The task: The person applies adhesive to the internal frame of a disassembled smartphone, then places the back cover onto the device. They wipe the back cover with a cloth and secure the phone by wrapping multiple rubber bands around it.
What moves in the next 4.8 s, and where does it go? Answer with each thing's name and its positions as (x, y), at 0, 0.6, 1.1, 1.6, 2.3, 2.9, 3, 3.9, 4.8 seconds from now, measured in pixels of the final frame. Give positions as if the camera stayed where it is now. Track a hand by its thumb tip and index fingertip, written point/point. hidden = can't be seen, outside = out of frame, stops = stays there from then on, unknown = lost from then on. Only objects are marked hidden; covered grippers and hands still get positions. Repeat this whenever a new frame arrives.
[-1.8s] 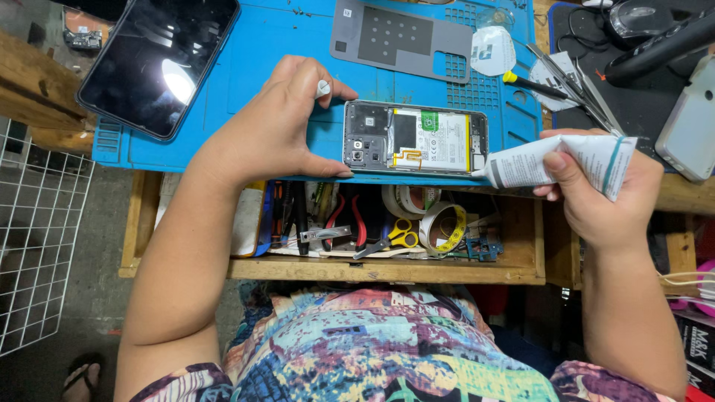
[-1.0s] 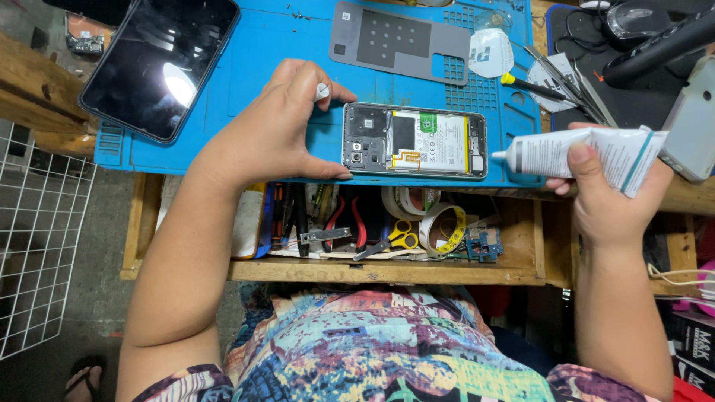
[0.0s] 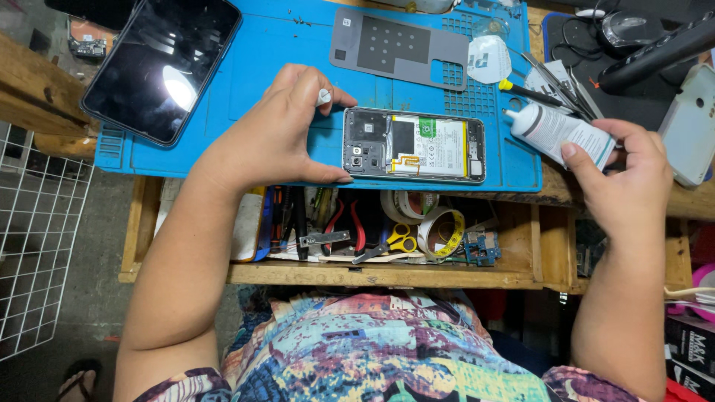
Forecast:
white adhesive tube: (561, 135) hidden hidden (558, 135) (558, 135) (558, 135) (558, 135) (604, 127) (602, 130)
black-screen smartphone: (163, 67) (163, 67) (163, 67) (163, 67) (163, 67) (163, 67) (163, 67) (182, 51) (137, 54)
left hand: (342, 182)/(340, 104) (342, 181)/(343, 102) (344, 181)/(345, 101) (341, 183)/(344, 103) (326, 95)/(322, 84) (318, 88)/(326, 58) (317, 91)/(327, 56) (231, 103)/(131, 6) (146, 31)/outside
right hand: (564, 148)/(595, 132) (480, 97)/(466, 79) (467, 100)/(453, 87) (577, 29)/(581, 21) (578, 40)/(575, 17) (574, 144)/(594, 92) (559, 163)/(579, 101) (587, 148)/(625, 123) (580, 148)/(620, 126)

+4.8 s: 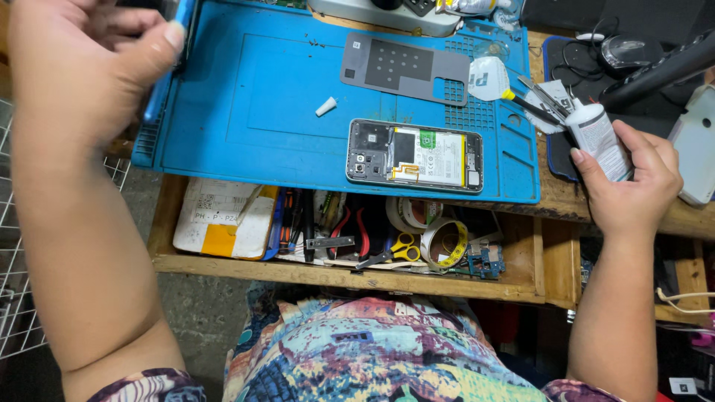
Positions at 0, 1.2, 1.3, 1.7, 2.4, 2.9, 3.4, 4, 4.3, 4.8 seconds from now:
white adhesive tube: (600, 141) (644, 129) (647, 128) (623, 136) (685, 138) (713, 154) (666, 150) (582, 132) (577, 139) (571, 148)
black-screen smartphone: (168, 61) (244, 68) (244, 68) (248, 63) (221, 77) stops
phone back cover, green outside and gray inside: (404, 69) (404, 69) (404, 69) (404, 69) (404, 69) (411, 62) outside (402, 52) (398, 55) (393, 62)
small green camera lens cover: (420, 4) (420, 4) (420, 4) (420, 4) (420, 4) (420, 4) (420, 4) (420, 4) (420, 4) (431, 75)
left hand: (177, 41)/(153, 7) (260, 105)/(205, 48) (258, 107)/(201, 52) (262, 101)/(227, 49) (360, 79)/(366, 52) (360, 75)/(380, 48) outside (347, 64)/(366, 53) (358, 83)/(362, 59) (354, 61)/(359, 46)
right hand: (579, 158)/(617, 137) (629, 149)/(662, 123) (632, 151)/(664, 124) (604, 150)/(641, 128) (654, 162)/(703, 127) (691, 175)/outside (637, 172)/(686, 136) (550, 128)/(559, 85) (459, 26)/(456, 8) outside

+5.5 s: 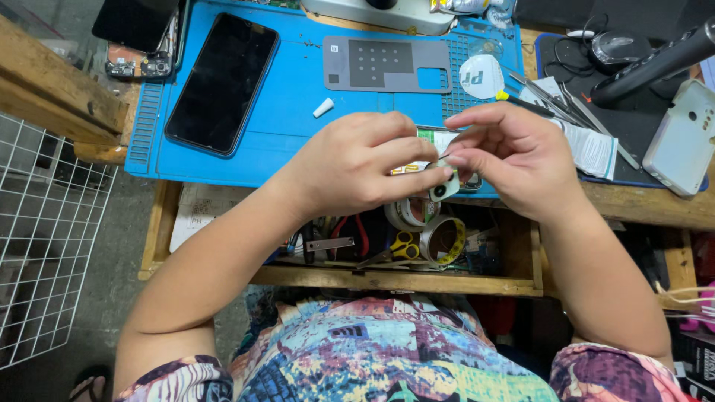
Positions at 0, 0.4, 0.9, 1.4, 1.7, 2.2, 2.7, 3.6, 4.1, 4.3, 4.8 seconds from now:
phone back cover, green outside and gray inside: (387, 65) (387, 65) (387, 65) (387, 65) (387, 65) (387, 65) (387, 65) (387, 65) (387, 65) (382, 65) (447, 61)
small green camera lens cover: (444, 182) (403, 134) (368, 158) (368, 160) (369, 160) (368, 159) (367, 163) stops
left hand: (420, 176)/(446, 169) (388, 139)/(381, 137) (335, 160)/(359, 144) (324, 168)/(351, 162) (325, 169)/(355, 164) (325, 169)/(356, 166) (328, 170)/(354, 165) (335, 172)/(348, 167) stops
right hand: (462, 153)/(454, 126) (421, 162)/(420, 137) (384, 181)/(371, 167) (384, 182)/(368, 170) (390, 185)/(365, 171) (406, 182)/(365, 170) (410, 186)/(374, 168) (409, 196)/(375, 174) (455, 103)/(436, 80) (449, 99)/(436, 85) (529, 43)/(519, 41)

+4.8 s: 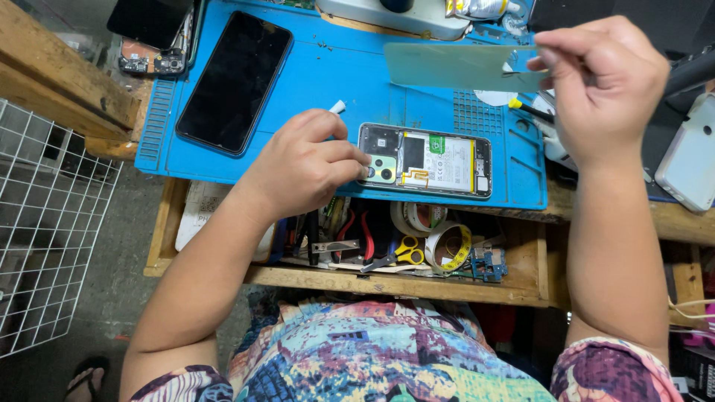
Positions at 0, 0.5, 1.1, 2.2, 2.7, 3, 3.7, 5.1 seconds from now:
phone back cover, green outside and gray inside: (467, 67) (521, 111) (504, 124) (434, 139) (415, 152) stops
left hand: (345, 175)/(357, 172) (365, 152)/(395, 132) (453, 161)/(476, 124) (342, 136)/(354, 108) (352, 150)/(367, 125) (366, 156)/(372, 132) (327, 77)/(302, 89) (367, 180)/(381, 166)
right hand: (550, 51)/(540, 49) (557, 159)/(559, 162) (494, 205)/(471, 201) (462, 187)/(445, 164) (450, 199)/(429, 178) (447, 202)/(427, 180) (451, 201)/(428, 181) (456, 197)/(426, 182)

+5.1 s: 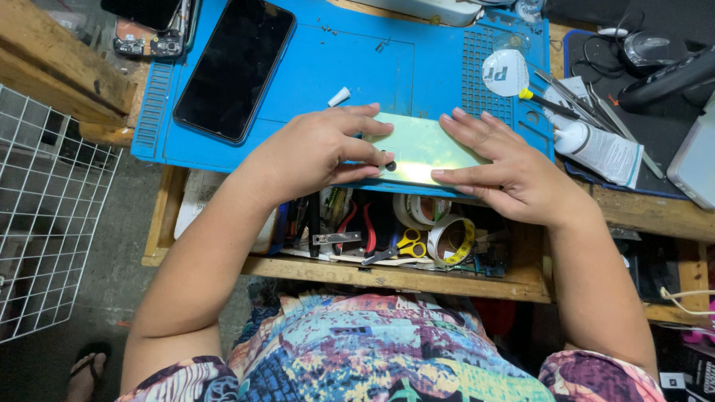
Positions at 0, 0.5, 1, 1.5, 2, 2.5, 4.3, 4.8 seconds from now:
phone back cover, green outside and gray inside: (427, 151) (436, 151) (438, 153) (441, 152) (441, 155) (427, 159) (449, 157) (449, 157)
left hand: (374, 173)/(390, 159) (385, 177)/(378, 158) (385, 178)/(380, 159) (385, 177)/(382, 158) (385, 180)/(381, 160) (386, 181)/(383, 162) (392, 184)/(391, 164) (392, 182)/(393, 162)
right hand: (465, 192)/(435, 176) (410, 221)/(414, 173) (483, 190)/(493, 177) (475, 205)/(482, 173) (455, 213)/(458, 175) (416, 189)/(411, 127) unknown

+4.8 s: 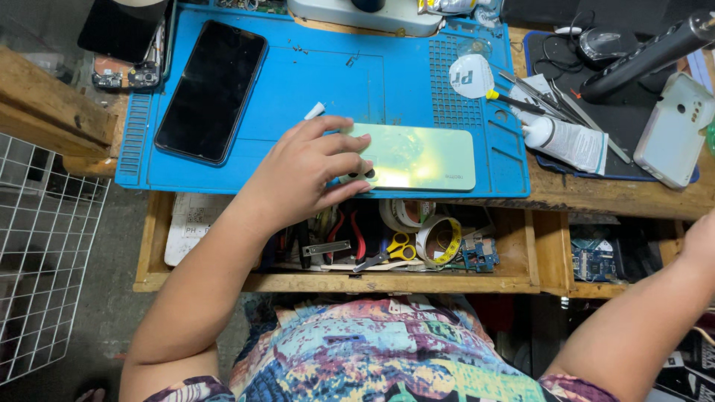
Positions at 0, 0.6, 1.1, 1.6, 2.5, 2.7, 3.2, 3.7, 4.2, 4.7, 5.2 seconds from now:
white adhesive tube: (565, 143) (565, 143) (560, 145) (674, 160) (486, 190) (462, 190) (454, 191) stops
small white tube cap: (315, 111) (315, 111) (315, 111) (315, 111) (383, 158) (399, 169) stops
left hand: (365, 188)/(364, 169) (365, 185)/(364, 172) (362, 185)/(362, 172) (363, 182)/(362, 171) (388, 170)/(392, 151) (392, 177)/(401, 158) (392, 179)/(401, 164) stops
right hand: outside/(710, 187) (640, 182)/(660, 169) (541, 160)/(564, 122) (696, 150)/(676, 143) (464, 202)/(488, 161) (448, 207)/(460, 168) (444, 209)/(452, 167) stops

